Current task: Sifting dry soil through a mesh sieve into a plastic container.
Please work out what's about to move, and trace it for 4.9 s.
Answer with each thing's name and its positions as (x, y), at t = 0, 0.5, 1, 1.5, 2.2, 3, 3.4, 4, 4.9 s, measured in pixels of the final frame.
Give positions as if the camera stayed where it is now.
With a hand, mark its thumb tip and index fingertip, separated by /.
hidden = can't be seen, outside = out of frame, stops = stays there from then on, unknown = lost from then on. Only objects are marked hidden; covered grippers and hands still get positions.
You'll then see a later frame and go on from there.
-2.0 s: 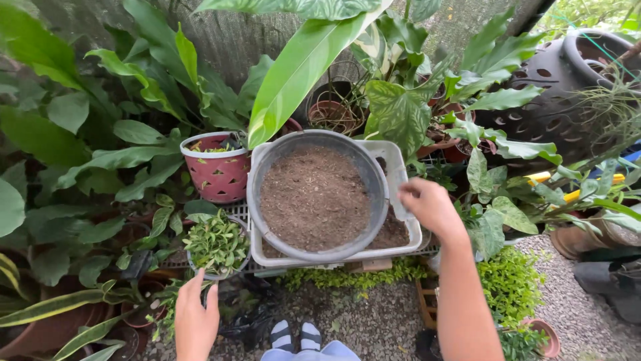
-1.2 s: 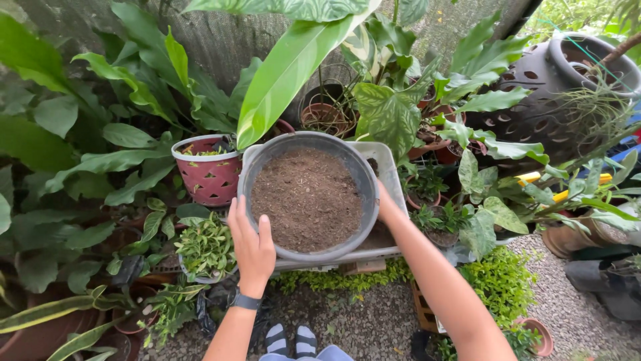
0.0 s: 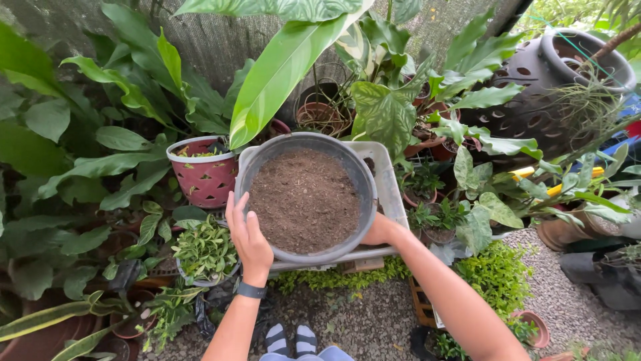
right hand: (346, 240)/(339, 227) (348, 230)/(346, 216) (373, 196)/(366, 198) (355, 156)/(350, 160) (289, 183)/(273, 170) (286, 159)/(281, 151) (279, 151)/(273, 147) (280, 137)/(284, 141) (277, 175)/(264, 168)

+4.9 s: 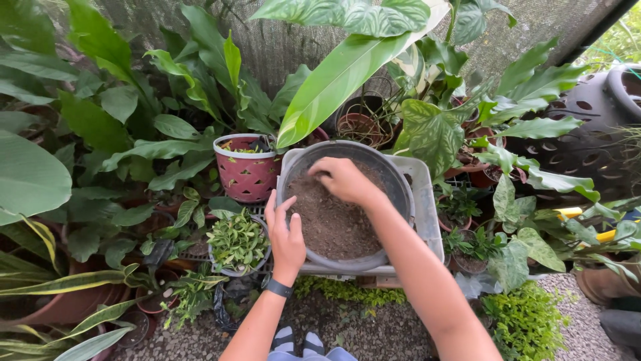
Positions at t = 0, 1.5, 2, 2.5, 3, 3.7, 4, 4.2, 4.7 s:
right hand: (321, 178)/(310, 170) (366, 188)/(362, 184) (409, 183)/(404, 172) (380, 207)/(375, 194) (374, 256)/(371, 250) (375, 251)/(373, 238) (388, 232)/(390, 223) (398, 222)/(395, 224) (430, 192)/(425, 191)

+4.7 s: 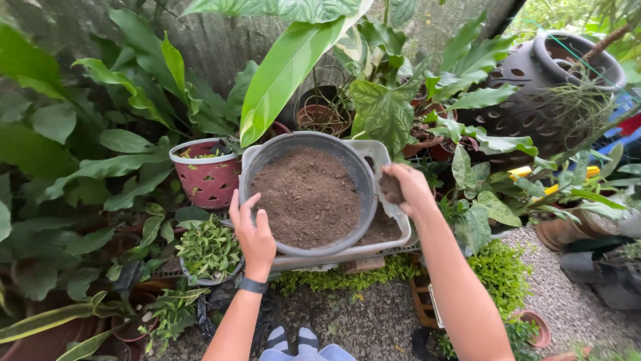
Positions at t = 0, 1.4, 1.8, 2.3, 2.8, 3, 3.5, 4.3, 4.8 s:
left hand: (260, 210)/(258, 196) (258, 216)/(256, 201) (253, 217)/(244, 200) (479, 262)/(490, 233) unknown
right hand: (388, 169)/(383, 170) (288, 152)/(281, 144) (287, 152)/(277, 148) (275, 159)/(273, 154) (277, 160)/(276, 157) (280, 158)/(276, 155) (282, 146)/(281, 141) (309, 153)/(312, 150) (305, 210)/(288, 189)

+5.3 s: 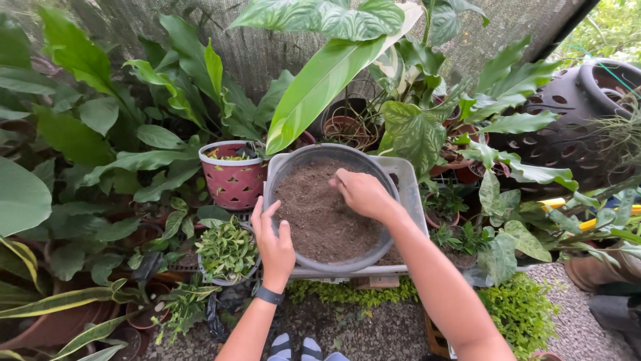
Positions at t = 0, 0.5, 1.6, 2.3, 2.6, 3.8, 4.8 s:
left hand: (283, 221)/(278, 203) (282, 221)/(278, 203) (282, 225)/(279, 207) (282, 225)/(280, 208) (282, 225)/(281, 209) (283, 224)/(281, 208) (278, 223)/(263, 201)
right hand: (339, 185)/(338, 181) (329, 183)/(328, 175) (325, 182)/(323, 180) (336, 214)/(328, 203) (326, 202)/(320, 199) (296, 226)/(285, 206) (289, 219)/(282, 206)

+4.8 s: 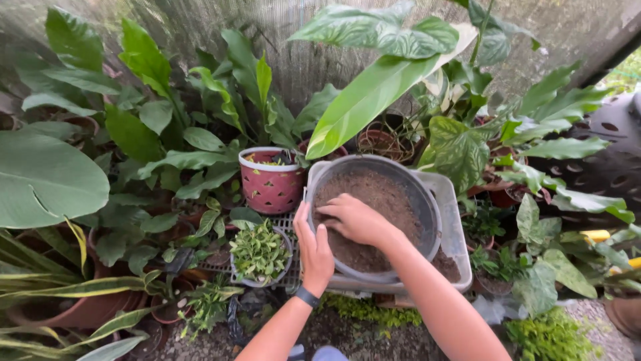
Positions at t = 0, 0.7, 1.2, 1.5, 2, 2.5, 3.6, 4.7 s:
right hand: (329, 224)/(323, 211) (334, 199)/(334, 193) (334, 200)/(334, 196) (335, 202)/(335, 194) (349, 197)/(351, 187) (442, 249)/(440, 236) (407, 235)/(400, 226) (409, 258)/(404, 246)

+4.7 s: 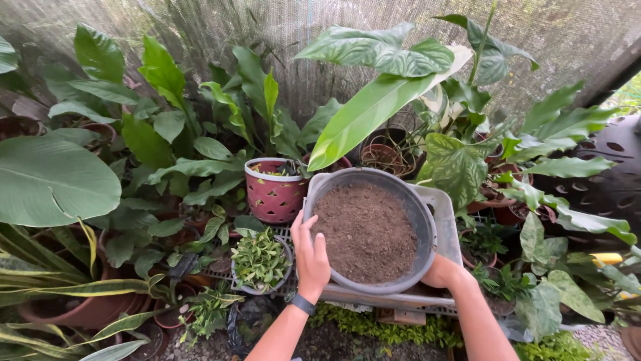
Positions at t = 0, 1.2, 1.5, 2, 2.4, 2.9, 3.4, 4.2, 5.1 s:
right hand: (410, 272)/(405, 260) (397, 274)/(387, 259) (411, 253)/(407, 246) (455, 237)/(455, 237) (390, 206)/(392, 193) (359, 240)/(347, 222) (366, 202)/(373, 206) (366, 204)/(373, 208) (376, 203)/(375, 193)

